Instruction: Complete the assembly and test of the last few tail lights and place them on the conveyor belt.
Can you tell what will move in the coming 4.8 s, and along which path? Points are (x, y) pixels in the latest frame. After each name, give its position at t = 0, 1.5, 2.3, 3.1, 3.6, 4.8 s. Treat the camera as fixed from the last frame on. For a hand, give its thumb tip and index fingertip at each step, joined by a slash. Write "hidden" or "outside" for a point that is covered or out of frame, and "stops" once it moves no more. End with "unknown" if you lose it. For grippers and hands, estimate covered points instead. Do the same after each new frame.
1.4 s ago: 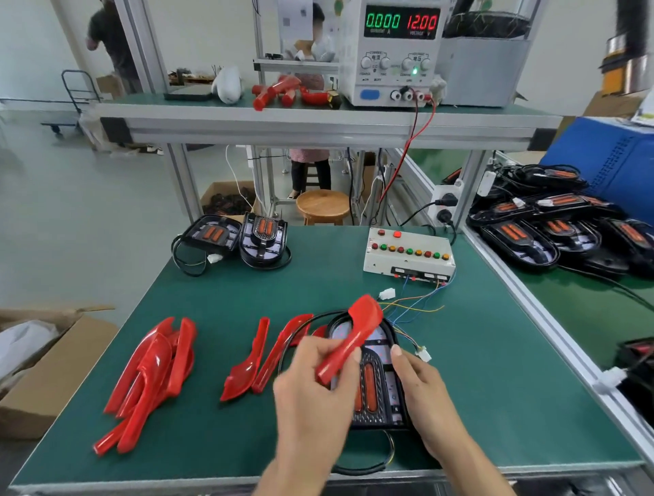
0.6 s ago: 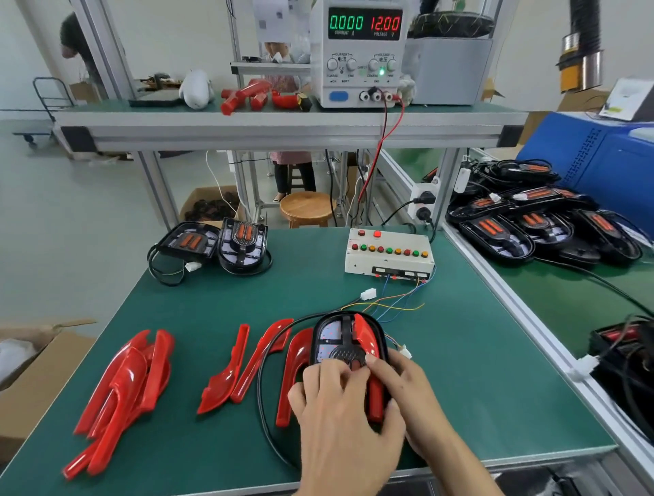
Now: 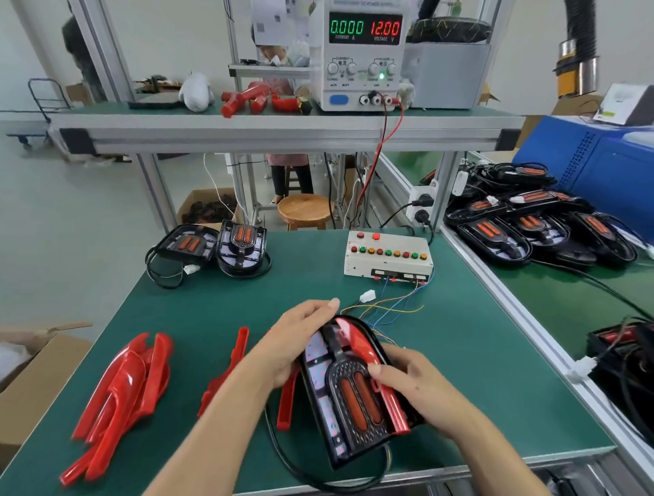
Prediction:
black tail light assembly with cable: (354, 389) (347, 369) stops
curved red lens cover: (376, 368) (357, 333) (360, 335) (358, 336) (360, 338) (363, 338)
left hand: (343, 303)/(343, 311) (309, 283)/(340, 310) (339, 323)/(337, 312) (340, 325)/(336, 312) (329, 315)/(336, 310) (333, 319)/(344, 322)
right hand: (366, 362)/(353, 353) (384, 367)/(389, 362) (396, 373)/(403, 373) (396, 372)/(389, 355) (398, 374)/(387, 355) (402, 378)/(391, 355)

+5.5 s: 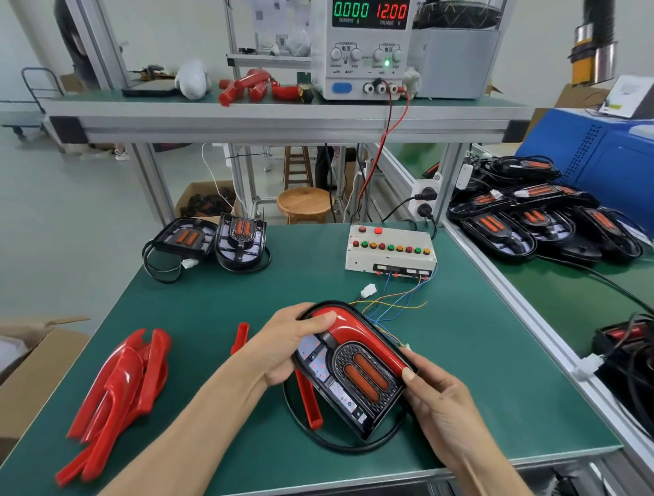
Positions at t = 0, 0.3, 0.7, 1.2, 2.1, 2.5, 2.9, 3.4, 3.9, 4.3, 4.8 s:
black tail light assembly with cable: (353, 366) (348, 370) (347, 370) (349, 367) (372, 345) (366, 347) (363, 348) (366, 349) (363, 350) stops
curved red lens cover: (367, 336) (365, 340) (366, 340) (369, 339) (388, 327) (383, 327) (385, 331) (387, 335) stops
curved red lens cover: (154, 369) (154, 369) (154, 369) (154, 369) (159, 351) (200, 322) (326, 321) (333, 320) (336, 328) (335, 331) (333, 334)
left hand: (336, 319)/(340, 319) (328, 317)/(340, 321) (337, 315)/(341, 317) (343, 300)/(343, 298) (165, 376)/(148, 371) (215, 345)/(190, 366) (342, 346)/(324, 320) (347, 360)/(316, 305) (352, 356)/(325, 303) (338, 356)/(315, 304) (338, 354)/(309, 313)
right hand: (402, 377)/(391, 355) (394, 364)/(382, 354) (375, 357)/(366, 354) (376, 375)/(373, 370) (391, 361)/(388, 366) (386, 362)/(382, 364) (383, 363)/(381, 362) (385, 364)/(382, 371) (385, 363)/(380, 365) stops

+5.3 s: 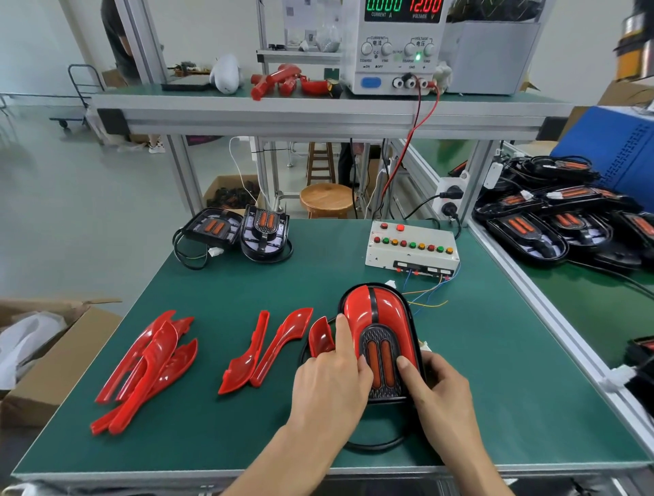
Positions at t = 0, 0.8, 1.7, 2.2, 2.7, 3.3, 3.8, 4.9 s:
black tail light assembly with cable: (378, 344) (385, 340) (370, 315) (368, 319) (366, 319) (374, 320) (378, 320) (378, 342)
curved red lens cover: (402, 331) (409, 325) (388, 296) (386, 300) (383, 298) (393, 300) (398, 303) (409, 347)
curved red lens cover: (355, 325) (359, 331) (338, 317) (336, 323) (332, 322) (342, 323) (345, 323) (352, 346)
left hand: (361, 347)/(336, 303) (363, 341)/(358, 331) (341, 311)/(346, 309) (319, 296)/(336, 298) (326, 286)/(336, 285) (322, 284)/(344, 286) (330, 287)/(345, 286) (351, 301)/(358, 296)
right hand: (399, 360)/(397, 361) (410, 352)/(405, 348) (366, 359)/(363, 378) (362, 368)/(361, 386) (362, 370)/(360, 391) (363, 368)/(357, 399) (363, 367)/(355, 397) (348, 295)/(351, 285)

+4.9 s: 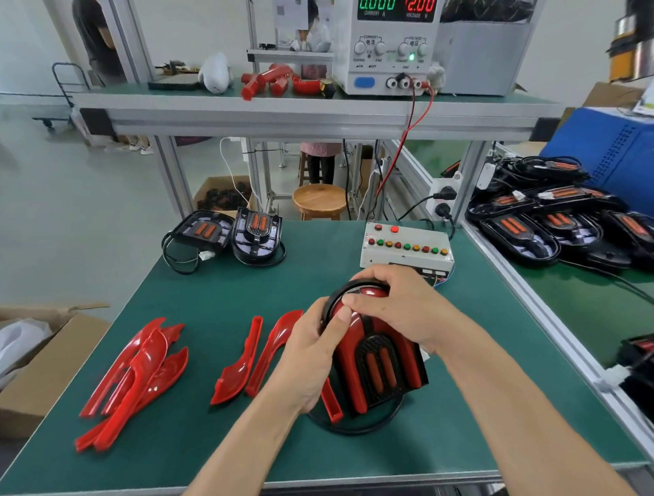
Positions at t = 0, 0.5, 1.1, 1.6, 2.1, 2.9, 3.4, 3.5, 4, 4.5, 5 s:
black tail light assembly with cable: (375, 348) (393, 336) (405, 329) (396, 315) (481, 334) (477, 342) (484, 339) stops
curved red lens cover: (407, 353) (421, 337) (431, 329) (424, 311) (508, 331) (503, 338) (508, 330) stops
curved red lens cover: (348, 352) (361, 328) (374, 316) (364, 302) (451, 311) (452, 330) stops
curved red lens cover: (329, 397) (329, 397) (329, 397) (329, 397) (329, 397) (329, 397) (347, 359) (344, 366) (334, 351) (327, 340) (327, 340)
colored test wires with white connector: (422, 347) (422, 347) (422, 347) (422, 347) (422, 347) (422, 347) (422, 347) (422, 347) (422, 347) (419, 340) (419, 297)
left hand: (346, 306)/(354, 301) (361, 327)/(370, 329) (373, 341)/(380, 346) (361, 335)/(375, 343) (318, 327)/(318, 337) (342, 310)/(339, 308) (330, 299)/(331, 307) (327, 293)/(331, 302) (385, 317)/(382, 316) (403, 327)/(410, 316) (408, 302)/(419, 295)
right hand: (344, 300)/(346, 290) (370, 267)/(371, 272) (389, 265)/(389, 266) (407, 282)/(401, 281) (491, 342)/(483, 342) (494, 339)/(523, 349) (337, 386)/(352, 390) (336, 380)/(343, 382) (415, 285)/(400, 295) (434, 278)/(429, 289) (434, 303)/(435, 320)

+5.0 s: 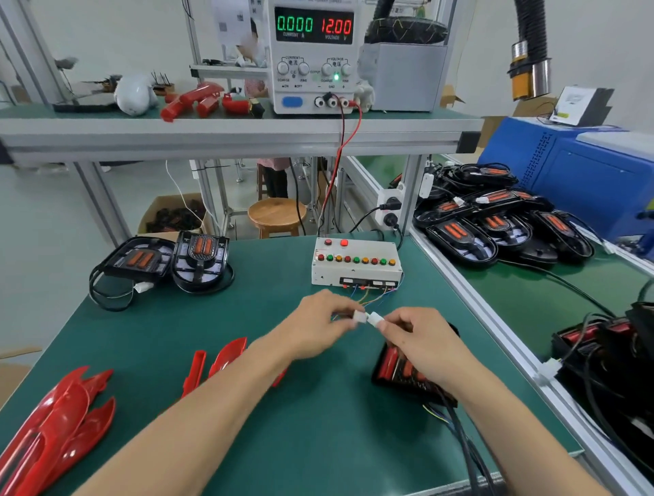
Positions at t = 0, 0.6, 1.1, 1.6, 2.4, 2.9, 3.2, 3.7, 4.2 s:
black tail light assembly with cable: (411, 365) (411, 365) (411, 365) (411, 365) (417, 356) (427, 344) (430, 344) stops
curved red lens cover: (440, 345) (440, 345) (440, 345) (440, 345) (445, 352) (452, 346) (457, 347) stops
curved red lens cover: (389, 360) (389, 360) hidden hidden (394, 345) (404, 332) stops
colored test wires with white connector: (360, 317) (357, 318) (350, 331) (348, 338) (328, 358) stops
left hand: (355, 320)/(365, 311) (352, 320)/(365, 308) (348, 335)/(349, 317) (345, 338)/(343, 330) (343, 295)/(350, 294) (305, 276)/(321, 258) (309, 275)/(325, 254) (310, 277)/(327, 257) (317, 278)/(335, 252)
right hand: (378, 319)/(381, 336) (365, 319)/(374, 341) (362, 334)/(366, 350) (358, 342)/(361, 360) (440, 359)/(438, 380) (453, 354)/(443, 377) (461, 357)/(440, 362) (470, 358)/(445, 362) (469, 359)/(442, 363)

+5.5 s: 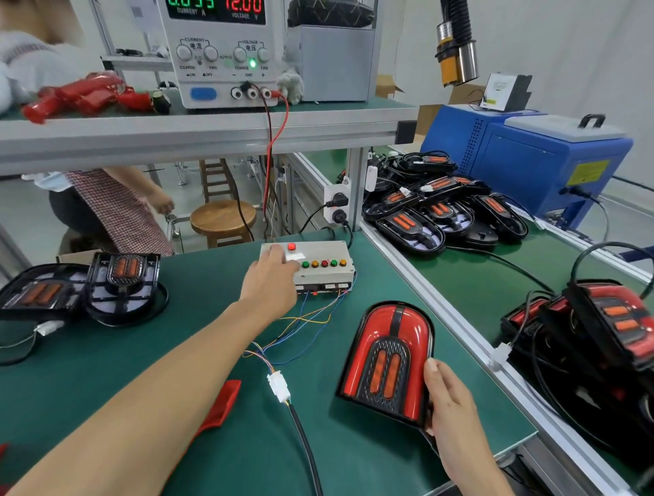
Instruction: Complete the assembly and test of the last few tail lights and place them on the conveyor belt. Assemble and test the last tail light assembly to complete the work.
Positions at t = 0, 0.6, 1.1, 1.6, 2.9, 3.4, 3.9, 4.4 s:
colored test wires with white connector: (277, 384) (277, 384) (277, 384) (277, 384) (275, 378) (323, 395) stops
left hand: (284, 282)/(295, 261) (312, 283)/(336, 257) (310, 287)/(335, 256) (309, 286)/(317, 295) (281, 378)/(285, 367) (311, 358)/(328, 389) (354, 311)/(360, 300) (357, 334)/(360, 347)
right hand: (426, 360)/(402, 369) (427, 362)/(405, 365) (425, 362)/(403, 371) (424, 356)/(404, 368) (290, 417)/(319, 427) (456, 277)/(460, 285) (460, 424)/(457, 402) (395, 369)/(399, 398)

